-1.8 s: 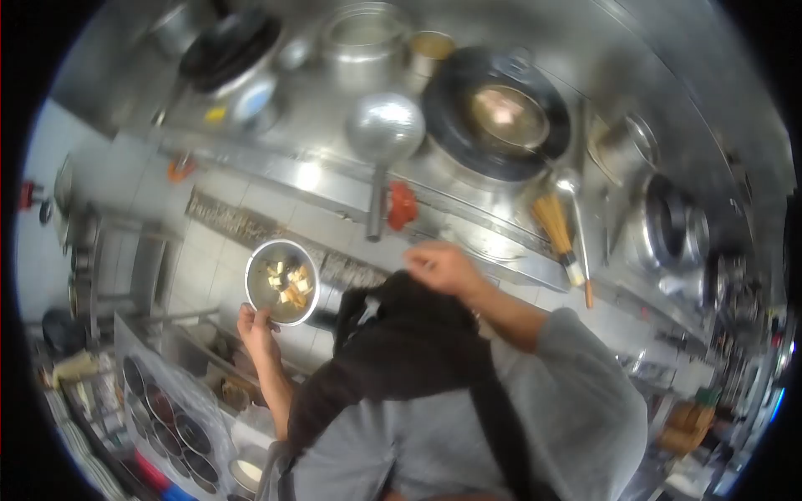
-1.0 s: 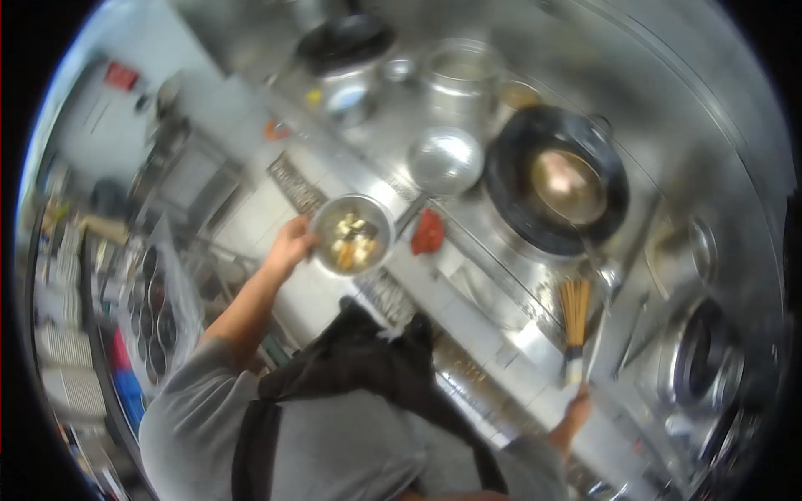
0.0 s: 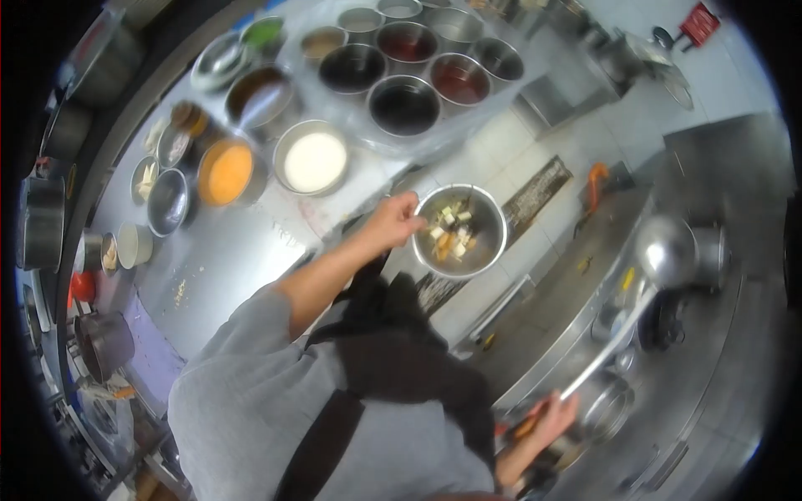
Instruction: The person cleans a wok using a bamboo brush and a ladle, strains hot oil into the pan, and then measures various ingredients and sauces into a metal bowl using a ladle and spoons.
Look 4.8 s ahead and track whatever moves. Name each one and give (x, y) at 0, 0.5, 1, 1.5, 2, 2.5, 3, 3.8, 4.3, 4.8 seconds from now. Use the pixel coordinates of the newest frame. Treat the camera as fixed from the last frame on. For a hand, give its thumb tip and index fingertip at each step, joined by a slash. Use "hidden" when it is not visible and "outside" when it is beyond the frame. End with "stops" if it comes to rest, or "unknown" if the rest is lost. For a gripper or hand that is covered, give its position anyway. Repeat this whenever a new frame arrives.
metal bowl of chopped aromatics: (459, 230) (323, 115) (281, 105) (289, 108) (309, 96) (284, 104) (278, 113) (283, 112) (298, 96) (320, 92)
long steel ladle with wooden grip: (620, 331) (450, 73) (412, 64) (433, 83) (409, 58) (406, 53) (365, 81) (367, 79) (356, 80) (365, 93)
left hand: (422, 218)/(408, 216) (291, 125)/(280, 131) (253, 120)/(253, 122) (262, 120)/(262, 123) (282, 109)/(278, 114) (260, 119)/(259, 120) (254, 130)/(252, 134) (258, 128)/(255, 132) (276, 110)/(267, 117) (296, 100)/(286, 109)
right hand: (555, 389)/(564, 381) (461, 206)/(479, 181) (449, 191)/(463, 165) (460, 210)/(474, 183) (444, 138)/(456, 118) (440, 148)/(455, 124) (417, 170)/(426, 143) (416, 176)/(430, 153) (426, 214)/(431, 168) (433, 239)/(440, 191)

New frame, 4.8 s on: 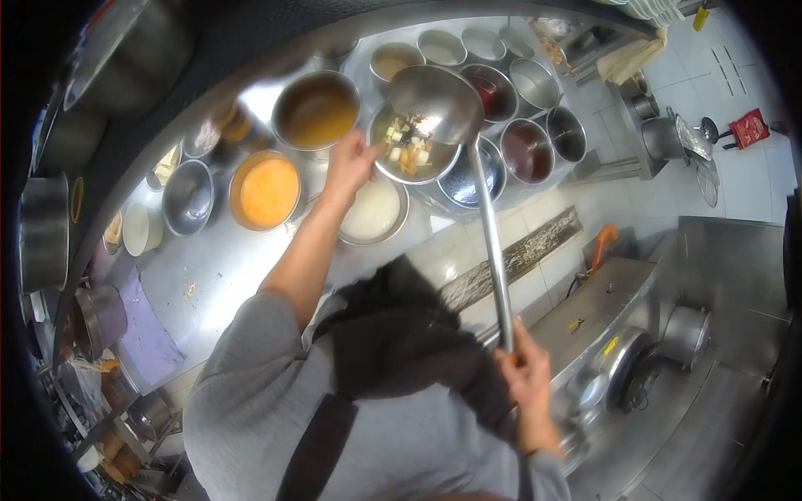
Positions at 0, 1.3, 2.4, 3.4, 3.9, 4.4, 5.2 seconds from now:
metal bowl of chopped aromatics: (412, 147) (396, 152) (404, 150) (403, 127) (409, 126) (401, 131) (356, 143)
long steel ladle with wooden grip: (486, 210) (521, 244) (485, 214) (528, 172) (529, 182) (502, 181) (483, 187)
left hand: (382, 145)/(368, 152) (365, 157)/(361, 157) (374, 150)/(367, 154) (374, 136)/(369, 139) (382, 132)/(371, 137) (374, 137)/(364, 142) (327, 153)/(323, 157)
right hand: (502, 350)/(516, 314) (511, 356)/(524, 327) (505, 349)/(518, 311) (525, 239)/(530, 218) (539, 288)/(541, 259) (508, 297)/(522, 263) (493, 281)/(504, 253)

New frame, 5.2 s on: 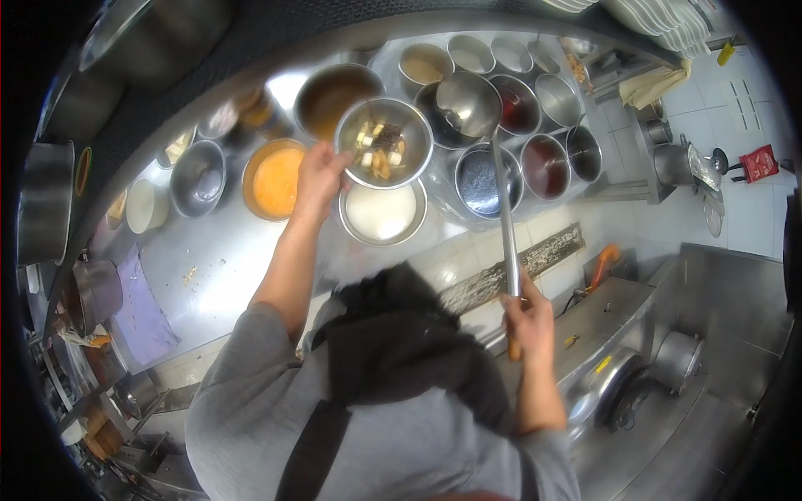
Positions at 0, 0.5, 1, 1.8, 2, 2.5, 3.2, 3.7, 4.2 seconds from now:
metal bowl of chopped aromatics: (383, 143) (402, 144) (392, 171) (240, 257) stops
long steel ladle with wooden grip: (504, 200) (523, 203) (469, 239) (311, 356) (328, 356) (328, 353) (266, 340) (253, 341) (276, 334)
sauce bottle with yellow label: (253, 106) (253, 106) (253, 106) (253, 106) (253, 106) (249, 109) (163, 323) (153, 331) (106, 299)
left hand: (351, 150)/(346, 153) (371, 147)/(365, 152) (355, 174)/(345, 181) (222, 270)/(224, 274) (210, 246)/(204, 243) (274, 113)/(257, 84) (182, 305)/(188, 274) (177, 312)/(178, 285) (152, 262)/(135, 223)
right hand: (505, 294)/(517, 267) (517, 310)/(531, 280) (480, 379)/(496, 350) (358, 440)/(357, 403) (367, 455)/(371, 420) (332, 465)/(346, 435) (292, 444)/(298, 415) (283, 440)/(285, 413) (310, 427)/(307, 406)

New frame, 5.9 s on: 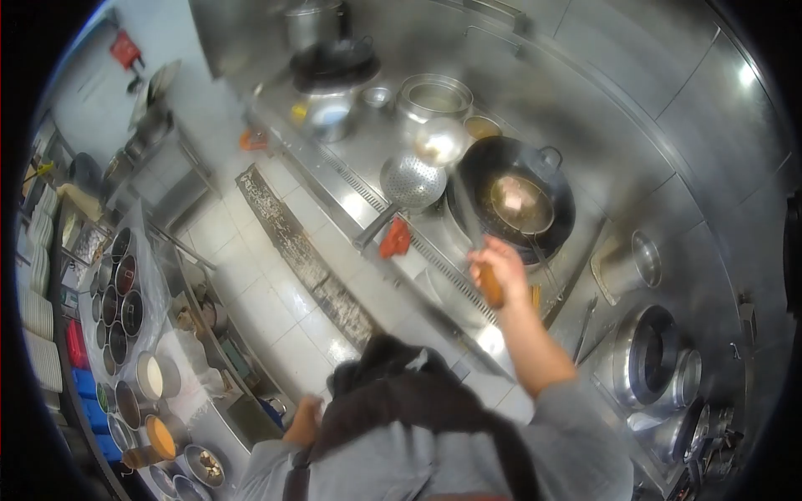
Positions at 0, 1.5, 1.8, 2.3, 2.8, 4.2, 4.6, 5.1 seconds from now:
long steel ladle with wooden grip: (465, 203) (434, 108) (439, 114) (476, 39) (485, 52) (597, 197) (577, 303) (549, 326)
steel swivel faucet: (491, 38) (491, 38) (491, 38) (487, 31) (468, 38) stops
left hand: (324, 403)/(320, 401) (261, 300)/(260, 303) (276, 262)/(276, 260) (276, 276)/(276, 277) (280, 266)/(281, 268) (271, 316)/(270, 312) (310, 311)/(312, 304) (313, 315)/(316, 313)
right hand: (475, 252)/(479, 233) (425, 106)/(425, 107) (424, 120)/(429, 116) (474, 53)/(476, 39) (493, 77)/(488, 59) (581, 213)/(585, 215) (567, 342)/(577, 330) (547, 379)/(551, 371)

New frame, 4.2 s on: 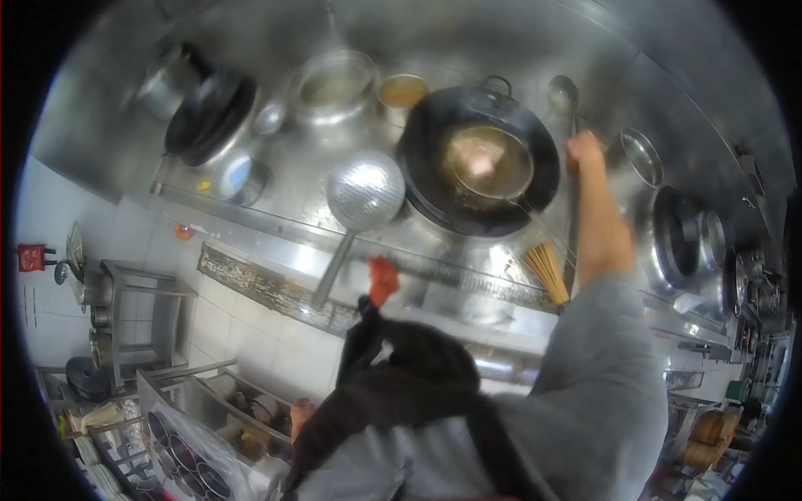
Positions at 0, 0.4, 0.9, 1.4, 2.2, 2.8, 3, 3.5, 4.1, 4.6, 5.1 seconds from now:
long steel ladle with wooden grip: (573, 118) (596, 244) (574, 274) (575, 289) (575, 289) hidden hidden hidden hidden hidden hidden
left hand: (315, 402)/(311, 398) (346, 392)/(343, 382) (349, 383)/(350, 378) (416, 388)/(413, 383) (556, 398)/(551, 392) (666, 367)/(666, 364) (668, 371)/(667, 367) (689, 364)/(687, 360) (717, 252)/(714, 247) (729, 300)/(729, 295) (725, 277)/(727, 267)
right hand: (568, 153)/(573, 153) (603, 298)/(607, 280) (594, 333)/(595, 322) (654, 420)/(658, 410) (588, 458)/(590, 456) (593, 479)/(590, 481) (588, 477)/(586, 478) (752, 385)/(756, 381) (718, 343)/(719, 342) (724, 305)/(722, 302) (723, 307)/(722, 304)

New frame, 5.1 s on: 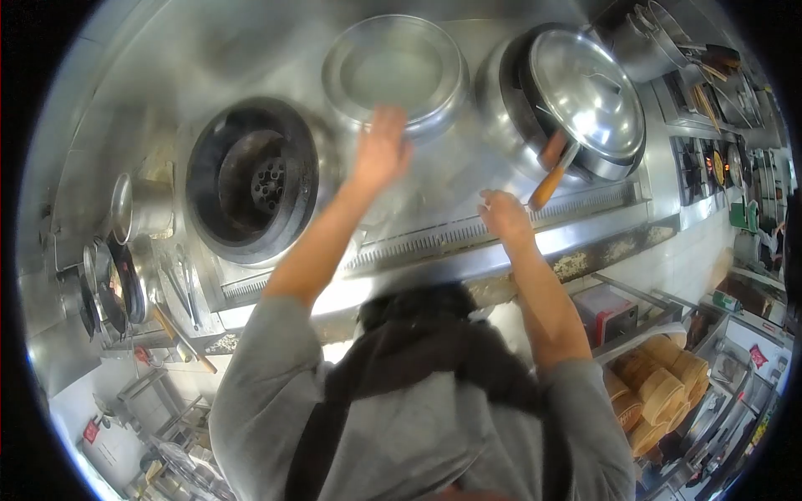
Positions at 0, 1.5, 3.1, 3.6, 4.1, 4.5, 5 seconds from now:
left hand: (411, 146)/(406, 117) (476, 302)/(503, 297) outside outside outside outside outside
right hand: (482, 204)/(484, 194) (508, 310)/(505, 306) outside outside outside outside outside

